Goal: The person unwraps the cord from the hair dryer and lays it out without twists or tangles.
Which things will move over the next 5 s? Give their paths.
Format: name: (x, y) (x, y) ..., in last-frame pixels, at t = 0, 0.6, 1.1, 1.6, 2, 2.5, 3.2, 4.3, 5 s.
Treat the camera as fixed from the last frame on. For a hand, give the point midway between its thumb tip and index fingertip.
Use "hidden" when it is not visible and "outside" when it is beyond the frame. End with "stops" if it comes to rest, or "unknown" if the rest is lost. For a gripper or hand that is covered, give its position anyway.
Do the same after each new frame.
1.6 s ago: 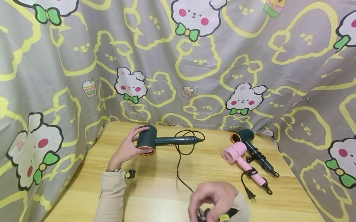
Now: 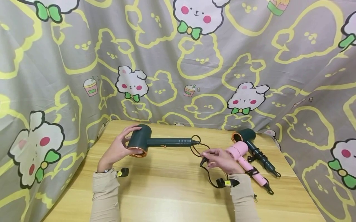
dark green hair dryer: (152, 142) (151, 143) (146, 136) (150, 137) stops
left hand: (140, 140) (140, 141) (136, 134) (141, 135) (141, 136) (156, 137) (187, 146) (188, 146) (213, 165)
right hand: (203, 154) (251, 142) (310, 127) (256, 177) outside (195, 207) (224, 164) unknown

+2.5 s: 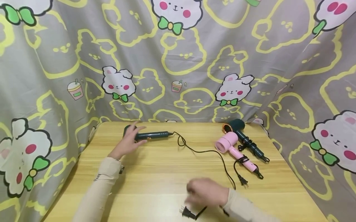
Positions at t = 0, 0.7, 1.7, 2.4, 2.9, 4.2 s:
left hand: (146, 135) (178, 142) (179, 141) (204, 158) (212, 134) (224, 141)
right hand: (188, 198) (214, 156) unknown

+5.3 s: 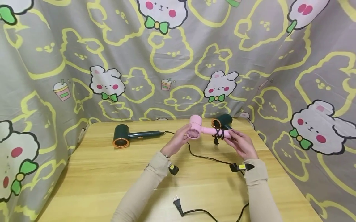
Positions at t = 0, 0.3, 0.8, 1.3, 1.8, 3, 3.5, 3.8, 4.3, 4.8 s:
pink hair dryer: (205, 130) (193, 123) (174, 120) (161, 123) (158, 129) (148, 138) (146, 138) (145, 138) (145, 138) (148, 140)
left hand: (191, 125) (178, 119) (156, 117) (145, 123) (142, 128) (142, 137) (141, 137) (139, 137) (138, 137) (142, 139)
right hand: (230, 131) (217, 122) (196, 118) (184, 123) (181, 127) (171, 134) (172, 132) (174, 131) (166, 143) (177, 134)

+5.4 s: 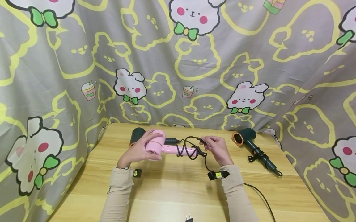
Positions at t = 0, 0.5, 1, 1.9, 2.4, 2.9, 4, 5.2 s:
pink hair dryer: (167, 149) (167, 149) (164, 147) (160, 145) stops
left hand: (162, 148) (161, 147) (159, 146) (155, 145) stops
right hand: (202, 139) (202, 137) (199, 140) (194, 152) (194, 158) (195, 161) (197, 161) (208, 151)

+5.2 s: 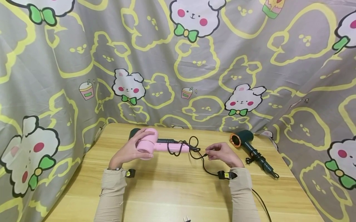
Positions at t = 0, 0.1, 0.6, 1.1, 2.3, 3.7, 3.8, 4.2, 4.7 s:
right hand: (207, 152) (207, 151) (211, 142) (212, 137) (210, 135) (199, 153) (198, 152) (195, 157) (200, 157)

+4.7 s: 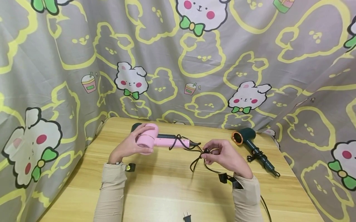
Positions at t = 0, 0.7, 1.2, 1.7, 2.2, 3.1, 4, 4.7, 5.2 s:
right hand: (203, 155) (207, 143) (211, 137) (213, 134) (215, 132) (218, 141) (211, 143) (207, 146) (211, 141)

